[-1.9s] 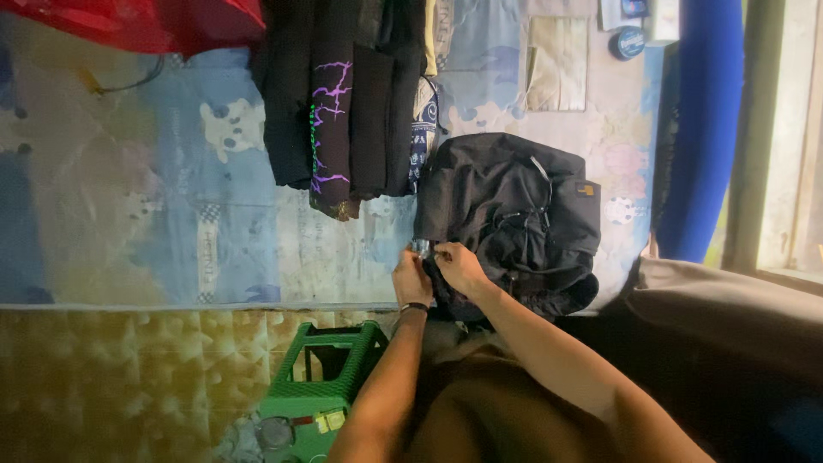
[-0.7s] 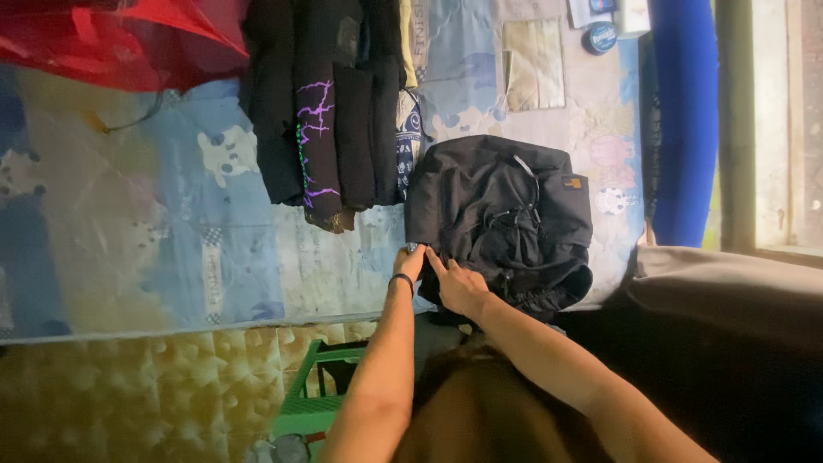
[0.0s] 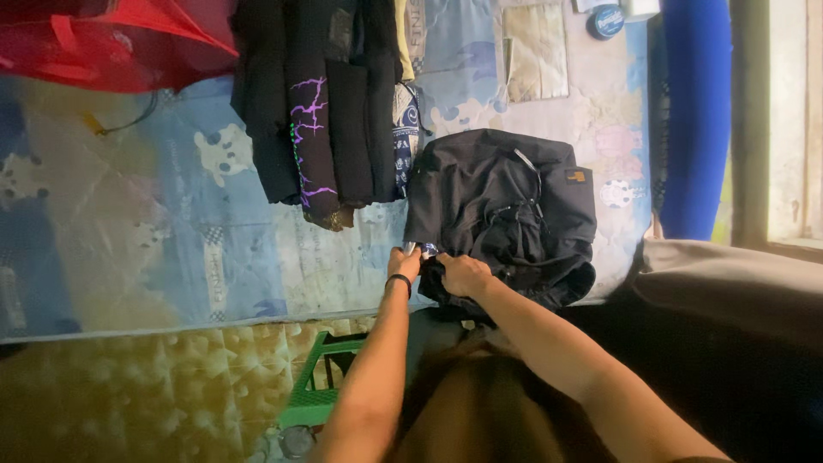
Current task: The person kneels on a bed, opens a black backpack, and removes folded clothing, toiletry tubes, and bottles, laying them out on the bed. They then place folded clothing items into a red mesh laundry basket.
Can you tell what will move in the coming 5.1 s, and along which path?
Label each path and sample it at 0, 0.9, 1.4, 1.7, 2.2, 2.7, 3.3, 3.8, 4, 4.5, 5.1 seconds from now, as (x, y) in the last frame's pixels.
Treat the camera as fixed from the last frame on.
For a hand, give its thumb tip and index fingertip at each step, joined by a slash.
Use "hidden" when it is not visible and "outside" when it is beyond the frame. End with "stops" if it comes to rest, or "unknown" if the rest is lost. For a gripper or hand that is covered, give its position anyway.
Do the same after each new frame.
black backpack: (502, 220) (491, 236) stops
strip of five blue sachets: (420, 250) (436, 252) (484, 276) (498, 288) (504, 296) (537, 281) (545, 267) (551, 295) (543, 285) (586, 265) (643, 241)
left hand: (419, 247)/(401, 249) (448, 273)/(431, 257) (463, 298)/(450, 252) (470, 302)/(464, 260) (456, 282)/(472, 255) (469, 299)/(472, 269) (486, 276)/(444, 234) (465, 296)/(467, 244) (442, 283)/(445, 236) (421, 255)/(440, 240) (435, 199)/(476, 185)
right hand: (447, 276)/(441, 257) (457, 267)/(459, 258) (554, 265)/(549, 251) (575, 269)/(579, 240) (603, 282)/(604, 245) (676, 247)/(638, 220) (694, 265)/(670, 233) (636, 293)/(662, 242) (640, 283)/(671, 232) (750, 277)/(786, 231) (810, 288)/outside

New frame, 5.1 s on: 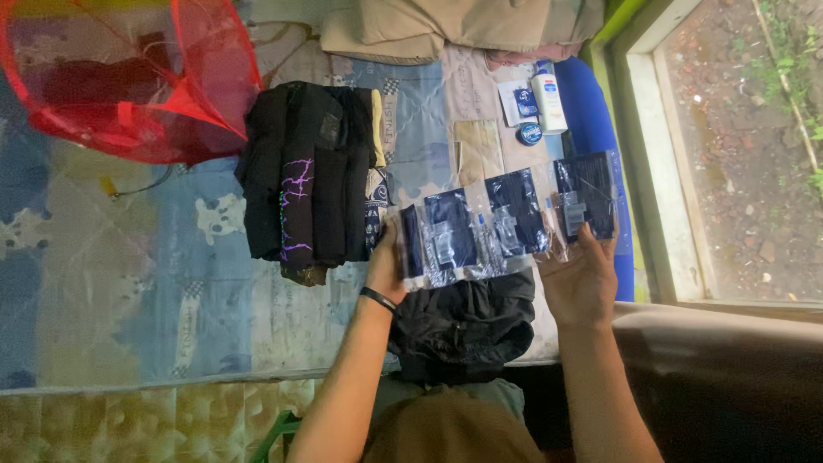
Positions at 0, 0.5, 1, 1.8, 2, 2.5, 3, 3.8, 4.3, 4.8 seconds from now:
black backpack: (460, 304) (460, 304) (460, 304) (460, 304) (460, 304) (460, 304) (460, 304) (460, 304) (460, 304) (454, 320)
strip of five blue sachets: (504, 220) (482, 162) (441, 117) (426, 100) (429, 104) (422, 104) (422, 110) (425, 123) stops
left hand: (389, 218)/(418, 214) (394, 193)/(407, 187) (376, 127)/(375, 120) (383, 116)/(370, 100) (396, 124)/(380, 110) (396, 137)/(383, 120) (397, 140)/(367, 117) (403, 173)/(388, 163) (364, 331)/(360, 333) (370, 328)/(368, 323)
right hand: (581, 228)/(594, 196) (569, 150)/(581, 134) (508, 122)/(514, 118) (481, 106)/(481, 97) (481, 107)/(478, 99) (474, 116)/(481, 103) (462, 130)/(466, 113) (464, 159)/(467, 145) (416, 314)/(410, 306) (394, 338)/(389, 335)

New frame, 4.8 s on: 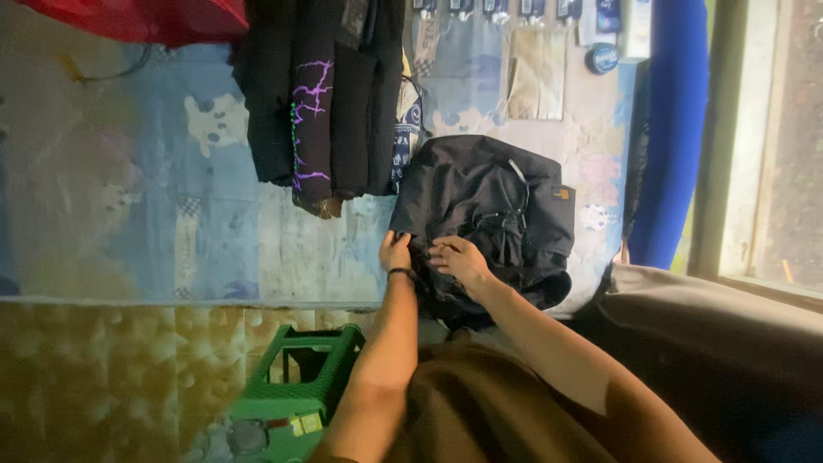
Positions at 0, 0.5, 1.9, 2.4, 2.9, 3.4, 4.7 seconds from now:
green comb: hidden (415, 241) (610, 106) (610, 95) (600, 63) (599, 63) (628, 66)
left hand: (408, 228)/(404, 223) (408, 240)/(409, 248) (619, 84)/(612, 65) (603, 67)/(591, 35) (594, 66)/(593, 39) (592, 71)/(589, 44) (415, 251)/(408, 255)
right hand: (443, 246)/(436, 241) (444, 255)/(439, 251) (618, 114)/(624, 117) (612, 94)/(621, 97) (603, 62)/(613, 62) (604, 62)/(615, 63) (432, 248)/(426, 246)

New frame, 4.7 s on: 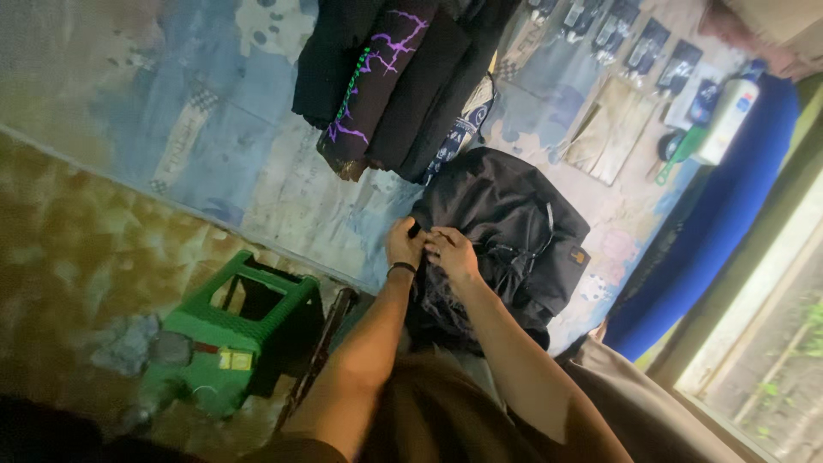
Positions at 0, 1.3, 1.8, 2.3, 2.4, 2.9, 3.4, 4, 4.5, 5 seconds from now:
single blue sachet: hidden (412, 231) (449, 269) (442, 272) (431, 274) (521, 266) (593, 275) (714, 181) (734, 99) (737, 95)
left hand: (421, 231)/(412, 231) (418, 232)/(408, 233) (431, 270)/(439, 263) (423, 281)/(422, 274) (420, 277)/(418, 264) (499, 244)/(496, 236) (585, 255)/(585, 235) (684, 183)/(678, 169) (698, 105)/(690, 101) (704, 103)/(689, 94)
right hand: (439, 236)/(434, 231) (437, 273)/(436, 261) (448, 281)/(455, 253) (462, 277)/(456, 268) (453, 272)/(449, 263) (526, 286)/(522, 276) (590, 294)/(575, 287) (722, 191)/(726, 185) (749, 111)/(751, 113) (752, 104)/(758, 103)

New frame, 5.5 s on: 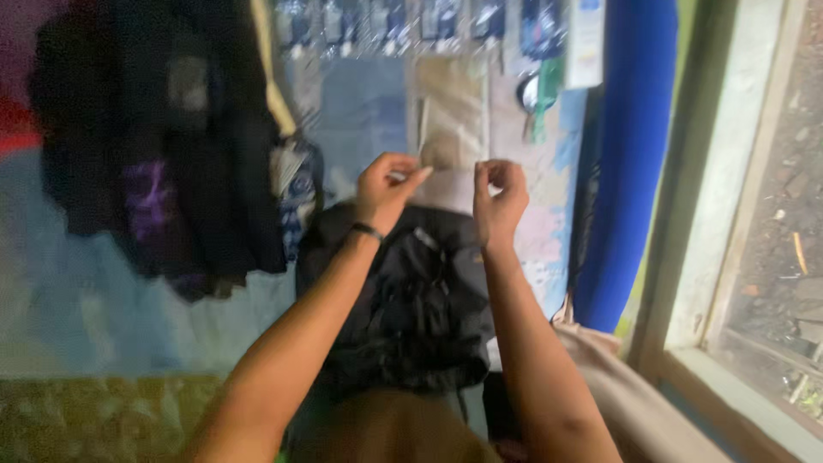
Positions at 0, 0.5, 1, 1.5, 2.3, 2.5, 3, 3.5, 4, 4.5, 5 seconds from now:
black backpack: (399, 298) (399, 298) (430, 297) (421, 304) (415, 315) (420, 316) (420, 309) (418, 363) (407, 337) (403, 377) (403, 377)
strip of six blue sachets: hidden hidden hidden hidden (323, 327) (331, 346) (317, 353) (341, 373) (337, 361) outside outside
left hand: (424, 173)/(413, 165) (313, 334)/(311, 329) (334, 334)/(330, 323) (339, 321)/(328, 310) (320, 334)/(319, 329) (323, 360)/(323, 350) (307, 359)/(306, 356) (329, 409)/(327, 397) (323, 352)/(322, 331) outside/(292, 436) outside
right hand: (481, 164)/(486, 170) (333, 349)/(334, 345) (321, 353)/(334, 344) (339, 349)/(346, 342) (335, 384)/(331, 362) (338, 381)/(336, 360) (343, 374)/(349, 364) (348, 358)/(356, 354) (337, 373)/(344, 378) outside outside

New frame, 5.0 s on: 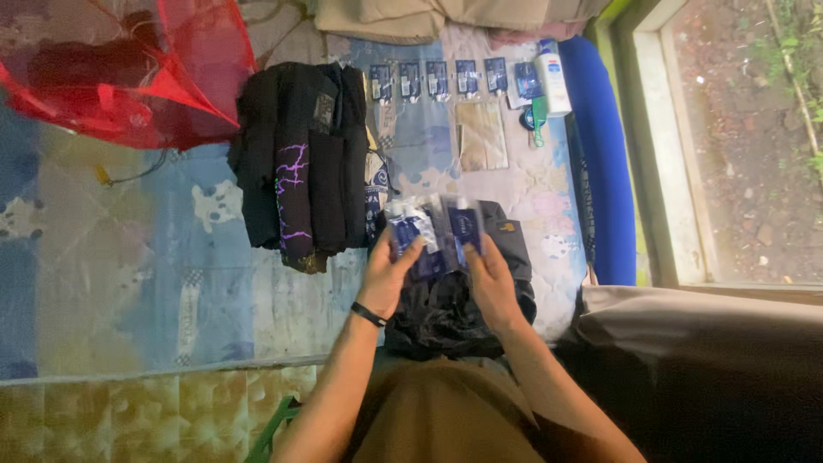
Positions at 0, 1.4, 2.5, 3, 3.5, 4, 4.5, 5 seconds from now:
strip of six blue sachets: (435, 237) (471, 242) (498, 222) (489, 215) (499, 213) (488, 218) (455, 203) (457, 180)
left hand: (418, 241)/(417, 224) (390, 228)/(417, 223) (388, 214)/(397, 207) (369, 218)/(376, 211) (359, 208)/(357, 187) (340, 211)/(354, 210) (320, 188)/(324, 190) (339, 168)/(335, 178)
right hand: (465, 245)/(459, 228) (537, 241)/(524, 221) (603, 226)/(580, 194) (630, 215)/(612, 190) (644, 216)/(621, 180) (646, 213)/(629, 190) (629, 204)/(620, 198) (598, 185)/(602, 184)

